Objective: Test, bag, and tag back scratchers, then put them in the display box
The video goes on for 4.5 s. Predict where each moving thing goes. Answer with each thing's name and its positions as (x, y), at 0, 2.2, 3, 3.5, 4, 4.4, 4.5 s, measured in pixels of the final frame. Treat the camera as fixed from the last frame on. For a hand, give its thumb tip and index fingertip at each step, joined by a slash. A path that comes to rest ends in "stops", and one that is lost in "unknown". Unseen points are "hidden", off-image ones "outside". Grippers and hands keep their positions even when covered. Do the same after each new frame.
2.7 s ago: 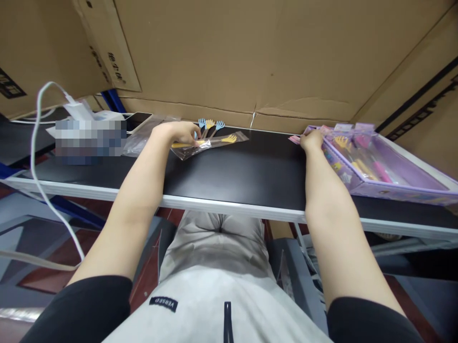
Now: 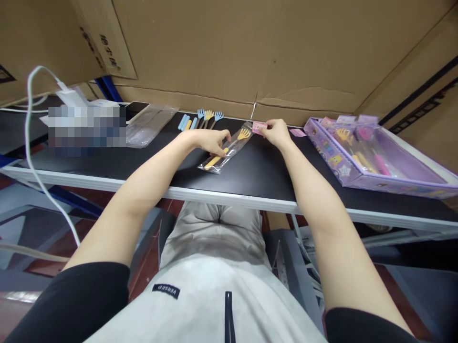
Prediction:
yellow back scratcher in clear bag: (227, 150) (208, 144) (205, 144) stops
left hand: (225, 158)/(229, 142) (244, 135)/(248, 132) (242, 137)/(248, 124) (246, 133)/(248, 124) stops
right hand: (260, 131)/(260, 131) (257, 132)/(261, 132) (250, 132)/(254, 128) (252, 134)/(253, 128) (248, 137)/(252, 132) (250, 132)/(255, 129) (250, 132)/(255, 129)

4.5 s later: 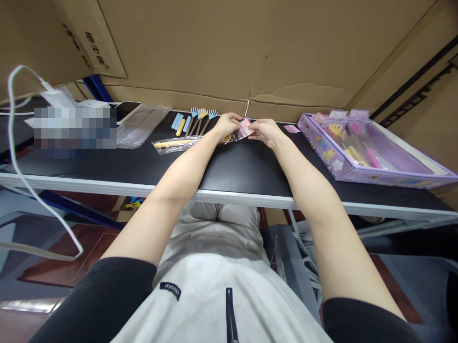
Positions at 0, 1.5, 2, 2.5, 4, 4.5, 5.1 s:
yellow back scratcher in clear bag: (199, 142) (201, 141) (200, 141) (207, 139) (214, 142) (204, 112) (203, 111)
pink tag: (245, 129) (241, 129) (241, 129) (247, 129) (242, 121) (185, 79) (175, 87)
left hand: (239, 129)/(243, 121) (242, 141)/(240, 131) (243, 140)/(241, 130) (243, 132)/(237, 127) (219, 141)/(218, 139) (207, 109)/(203, 105) (203, 109)/(197, 105)
right hand: (244, 129)/(250, 125) (244, 131)/(248, 128) (241, 131)/(247, 128) (251, 129)/(250, 127) (237, 129)/(236, 120) (223, 133)/(223, 121) (220, 139)/(219, 125)

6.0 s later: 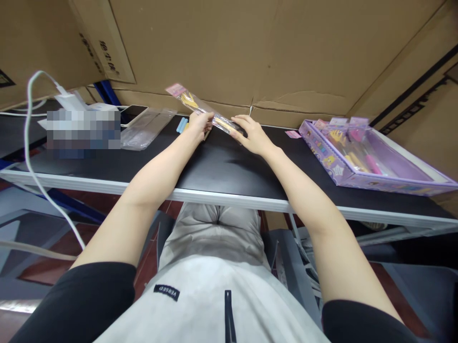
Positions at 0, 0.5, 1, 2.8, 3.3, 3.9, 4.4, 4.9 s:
yellow back scratcher in clear bag: (206, 111) (213, 111) (232, 111) hidden (351, 150) stops
pink tag: (175, 90) (187, 93) (204, 95) hidden (336, 123) stops
left hand: (216, 115)/(208, 112) (228, 117)/(222, 114) (234, 110)/(225, 118) (229, 140)/(230, 143) (226, 135)/(227, 137) (200, 121)/(190, 112) (210, 127)/(206, 124) (211, 136)/(209, 128)
right hand: (227, 134)/(226, 121) (229, 132)/(229, 119) (241, 125)/(242, 118) unknown

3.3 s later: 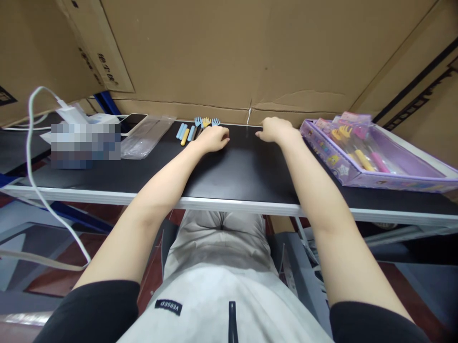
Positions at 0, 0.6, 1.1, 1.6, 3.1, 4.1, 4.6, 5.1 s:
blue back scratcher with metal shaft: (213, 125) (213, 125) (213, 125) (211, 132) (243, 142) stops
left hand: (225, 139)/(226, 140) (199, 126)/(189, 118) (209, 132)/(206, 129) (211, 141)/(209, 132) (183, 130)/(180, 127) (198, 132)/(185, 131) (193, 130)/(190, 133) (202, 126)/(194, 129)
right hand: (254, 135)/(261, 127) (257, 144)/(256, 142) (258, 145)/(256, 142) (257, 145)/(256, 142) (246, 143)/(240, 141) stops

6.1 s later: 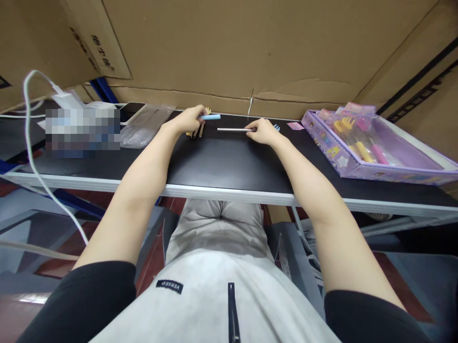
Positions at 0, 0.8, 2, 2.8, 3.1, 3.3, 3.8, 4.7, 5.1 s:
blue back scratcher with metal shaft: (248, 130) (249, 123) (249, 123) (247, 127) (246, 124) (242, 117) (228, 129) stops
light blue handle grip: (211, 117) (211, 121) (223, 121) (228, 123) (229, 124) (230, 123) (229, 128) (228, 136) (228, 136)
left hand: (203, 123)/(207, 118) (203, 125)/(207, 122) (217, 122)/(219, 122) (222, 125)/(225, 124) (224, 126)/(225, 127) (230, 125)/(231, 122) (226, 138)/(227, 135) (226, 124)/(225, 124) (184, 119)/(184, 120)
right hand: (246, 134)/(242, 130) (246, 124)/(246, 126) (240, 122)/(239, 128) (235, 124)/(236, 133) (238, 123)/(237, 131) (245, 118)/(241, 113) (244, 131)/(242, 128) (245, 135)/(243, 129) (245, 135)/(246, 129)

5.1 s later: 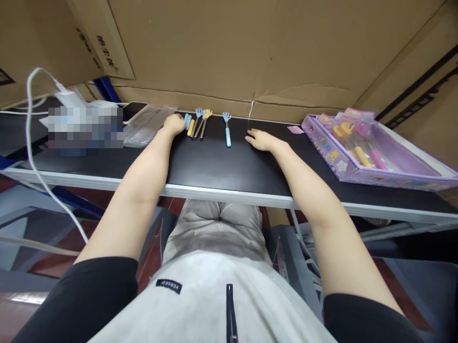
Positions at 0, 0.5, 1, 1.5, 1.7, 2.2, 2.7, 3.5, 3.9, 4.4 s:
blue back scratcher with metal shaft: (228, 129) (228, 129) (228, 129) (228, 129) (226, 126) (227, 129) (236, 122) (243, 119) stops
light blue handle grip: (228, 137) (228, 137) (228, 137) (228, 139) (221, 134) (219, 134) (224, 128) stops
left hand: (185, 120)/(185, 121) (186, 120)/(185, 122) (196, 115)/(193, 114) (231, 137)/(232, 139) (224, 138)/(226, 138) (219, 139)/(220, 133) (221, 134)/(225, 129) (231, 128)/(230, 129) (234, 128)/(230, 132) (235, 127)/(229, 130)
right hand: (245, 137)/(247, 131) (245, 138)/(246, 132) (244, 137)/(245, 132) (244, 137)/(245, 133) (244, 137)/(245, 132) (244, 137)/(244, 133) (241, 132)/(243, 122) (247, 107)/(251, 118) (243, 106)/(249, 118) (244, 103)/(252, 116)

